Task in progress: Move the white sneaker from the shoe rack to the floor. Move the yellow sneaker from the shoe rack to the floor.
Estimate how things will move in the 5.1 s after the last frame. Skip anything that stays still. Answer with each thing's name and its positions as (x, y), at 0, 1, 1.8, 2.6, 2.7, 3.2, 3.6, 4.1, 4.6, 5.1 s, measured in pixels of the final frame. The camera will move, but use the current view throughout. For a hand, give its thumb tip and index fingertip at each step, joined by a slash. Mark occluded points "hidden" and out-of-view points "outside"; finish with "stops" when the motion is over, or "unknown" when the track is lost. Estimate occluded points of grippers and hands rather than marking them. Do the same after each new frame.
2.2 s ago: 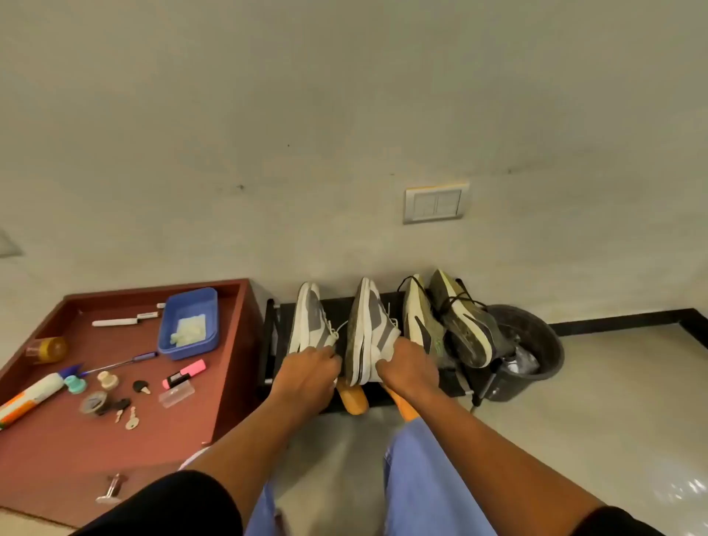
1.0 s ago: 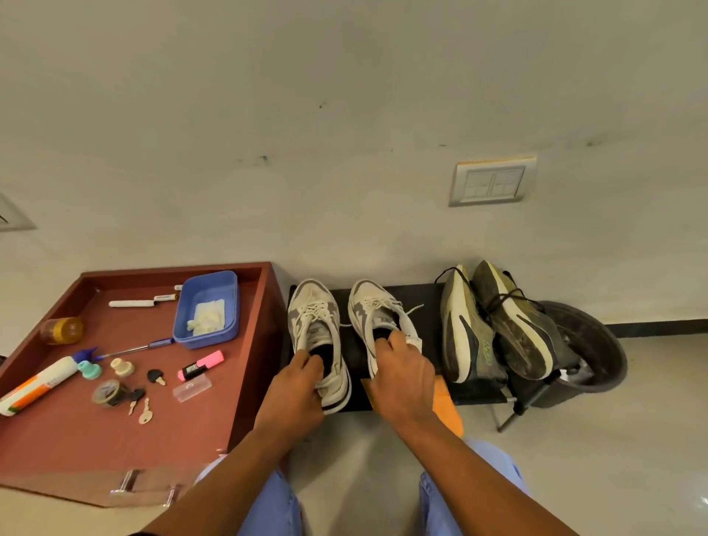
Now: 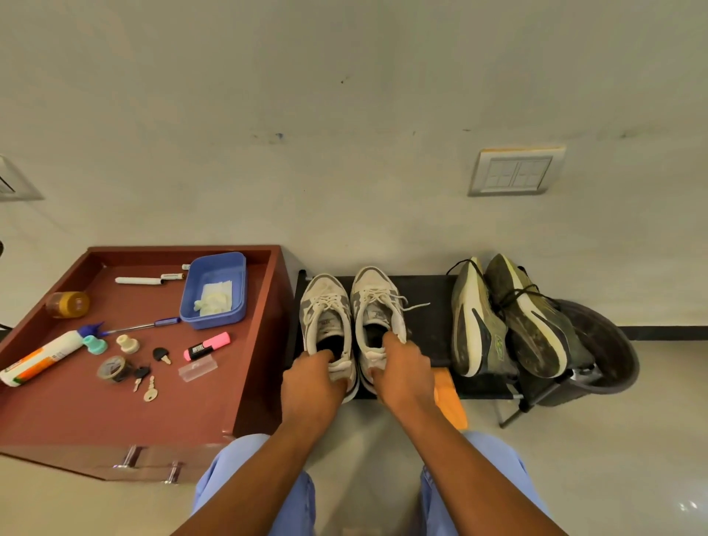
white sneaker: (327, 333) (38, 324) outside outside outside outside stops
white sneaker: (377, 320) (189, 266) outside outside outside outside stops
yellow sneaker: (477, 323) (477, 323) (477, 323) (477, 323) (477, 323) (477, 323) (477, 323) (477, 323) (477, 323) (484, 308)
left hand: (347, 377)/(338, 368) (173, 346)/(153, 348) outside outside outside outside outside (270, 383)/(263, 374) (491, 372)/(487, 355) (498, 366)/(518, 352)
right hand: (375, 367)/(383, 348) (228, 315)/(237, 312) outside outside outside outside outside (294, 367)/(305, 361) (517, 345)/(523, 349) (556, 348)/(576, 336)

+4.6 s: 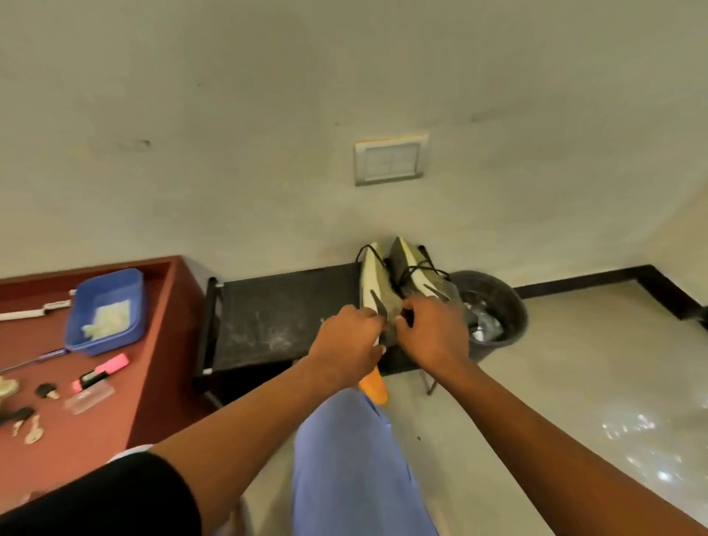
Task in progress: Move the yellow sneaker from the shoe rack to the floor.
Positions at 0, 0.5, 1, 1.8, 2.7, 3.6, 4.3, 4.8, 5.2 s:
yellow sneaker: (377, 287) (383, 286) (346, 289) (348, 288) (311, 279) outside outside outside outside
yellow sneaker: (421, 279) (428, 286) (392, 287) (390, 286) (358, 272) outside outside outside outside
left hand: (380, 343)/(378, 329) (396, 337)/(413, 322) (346, 338)/(342, 316) (351, 333)/(345, 321) (320, 329)/(312, 329) outside outside outside outside
right hand: (399, 316)/(406, 318) (442, 313)/(460, 299) (406, 320)/(419, 294) (387, 335)/(386, 317) (351, 315)/(354, 316) outside outside outside outside

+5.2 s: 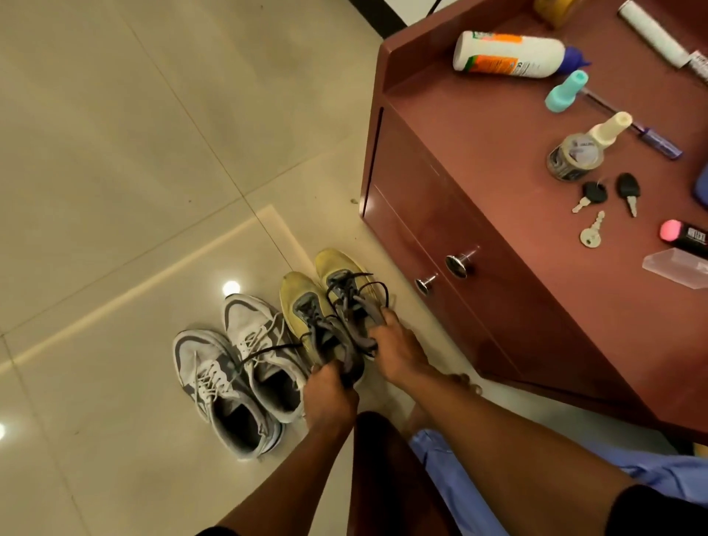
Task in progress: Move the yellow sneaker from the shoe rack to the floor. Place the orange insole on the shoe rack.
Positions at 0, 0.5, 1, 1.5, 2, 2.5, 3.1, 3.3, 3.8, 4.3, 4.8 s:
yellow sneaker: (317, 326) (314, 317) (316, 318) (354, 403) stops
yellow sneaker: (353, 298) (351, 295) (355, 296) (388, 315) stops
left hand: (341, 387)/(346, 375) (357, 394)/(351, 375) (357, 381)/(349, 359) (459, 330)/(439, 305) outside outside outside outside outside outside outside
right hand: (375, 344)/(368, 322) (373, 365)/(369, 344) (374, 358)/(375, 339) (478, 308)/(478, 289) unknown

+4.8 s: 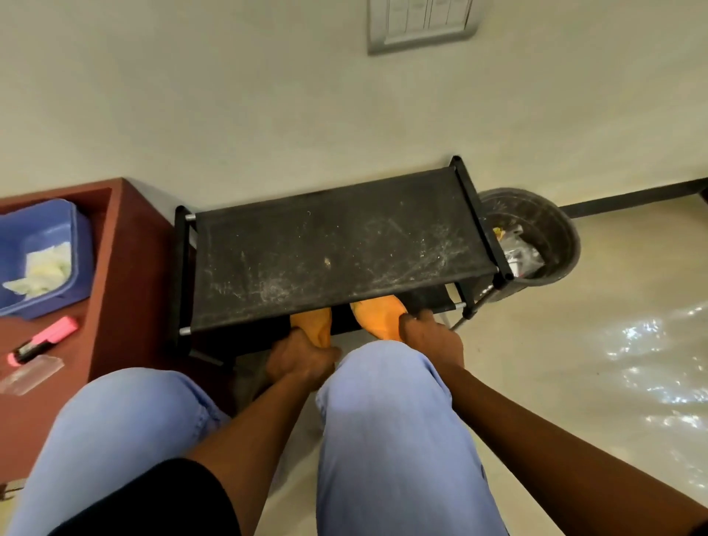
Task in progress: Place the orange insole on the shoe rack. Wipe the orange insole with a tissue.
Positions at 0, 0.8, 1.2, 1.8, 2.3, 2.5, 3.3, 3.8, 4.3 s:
orange insole: (313, 327) (261, 483) (229, 334) (224, 250) (216, 241) (200, 246) (46, 248) stops
orange insole: (384, 319) (466, 386) (373, 277) (287, 232) (278, 233) (272, 232) (259, 236) stops
crumpled tissue: (40, 272) (40, 272) (40, 272) (40, 272) (40, 272) (40, 272) (40, 272) (36, 272) (123, 183)
left hand: (335, 344)/(314, 344) (306, 443)/(261, 398) (290, 323)/(245, 312) (282, 278)/(242, 271) (278, 270)/(250, 271) (262, 269)/(238, 265) (11, 297)/(20, 271) outside/(8, 276) (115, 194)/(115, 192)
right hand: (395, 338)/(405, 321) (453, 393)/(494, 379) (376, 299)/(402, 273) (290, 254)/(313, 241) (280, 259)/(306, 253) (276, 256)/(297, 247) (128, 284)/(127, 266) (138, 287)/(138, 271) (150, 203)/(150, 196)

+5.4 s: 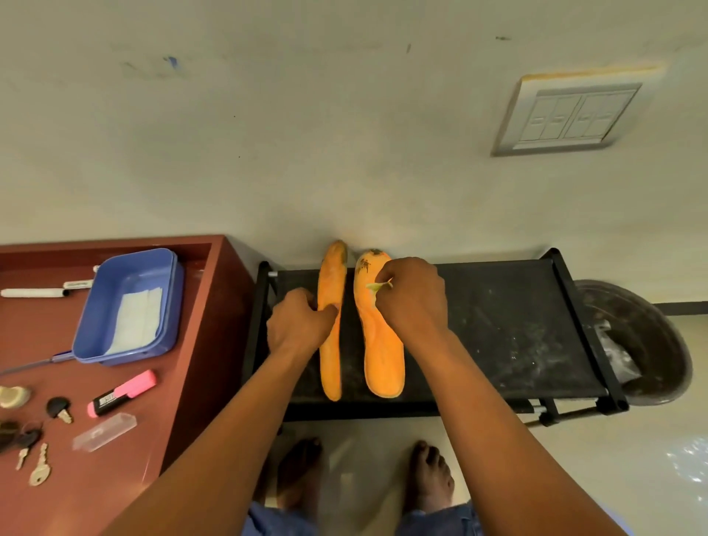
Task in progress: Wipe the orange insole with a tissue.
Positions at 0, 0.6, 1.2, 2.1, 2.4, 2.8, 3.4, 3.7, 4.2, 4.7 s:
orange insole: (331, 318) (329, 299) (326, 294) (328, 299) (338, 302) (346, 304) (346, 305) (328, 295) (341, 301) (313, 279)
crumpled tissue: (378, 286) (338, 265) (322, 273) (332, 265) (367, 241) (382, 234) (383, 240) (332, 270) (368, 250) (306, 304)
left hand: (336, 303)/(318, 310) (319, 264)/(341, 256) (297, 240)/(349, 254) (317, 237)/(363, 252) (342, 242)/(377, 258) (355, 241)/(382, 251) (346, 242)/(380, 257) (324, 235)/(355, 247) (326, 235)/(363, 251) (280, 232)/(332, 247)
right hand: (391, 290)/(378, 276) (345, 270)/(337, 252) (327, 280)/(324, 270) (336, 263)/(333, 256) (373, 243)/(373, 233) (388, 233)/(388, 225) (388, 237)/(387, 230) (340, 273)/(332, 266) (376, 251)/(370, 245) (311, 301)/(306, 294)

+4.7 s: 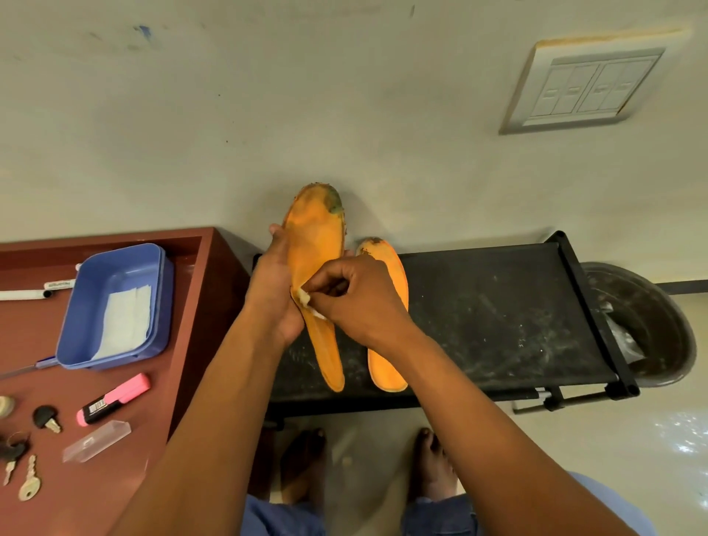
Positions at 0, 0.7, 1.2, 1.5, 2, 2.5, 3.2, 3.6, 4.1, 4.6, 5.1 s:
orange insole: (315, 276) (326, 282) (302, 280) (336, 293) (321, 289) (354, 310) (344, 299) (302, 275) (316, 280) (305, 274) (327, 265)
crumpled tissue: (306, 300) (313, 303) (316, 311) (347, 255) (311, 299) (355, 246) (345, 257) (318, 300) (338, 292) (332, 322) (336, 340)
left hand: (275, 223)/(330, 238) (289, 228)/(342, 245) (256, 223)/(312, 230) (303, 224)/(351, 241) (290, 227)/(341, 245) (333, 234)/(375, 251) (317, 232)/(361, 248) (251, 228)/(303, 234) (274, 247)/(328, 250) (273, 257)/(329, 257) (301, 255)/(347, 259)
right hand: (311, 295)/(306, 288) (317, 298)/(312, 293) (320, 306)/(314, 301) (355, 255)/(351, 253) (313, 292)/(310, 287) (361, 244)/(360, 239) (354, 254)/(350, 252) (318, 296)/(316, 290) (330, 286)/(333, 280) (327, 319)/(327, 311) (331, 332)/(326, 323)

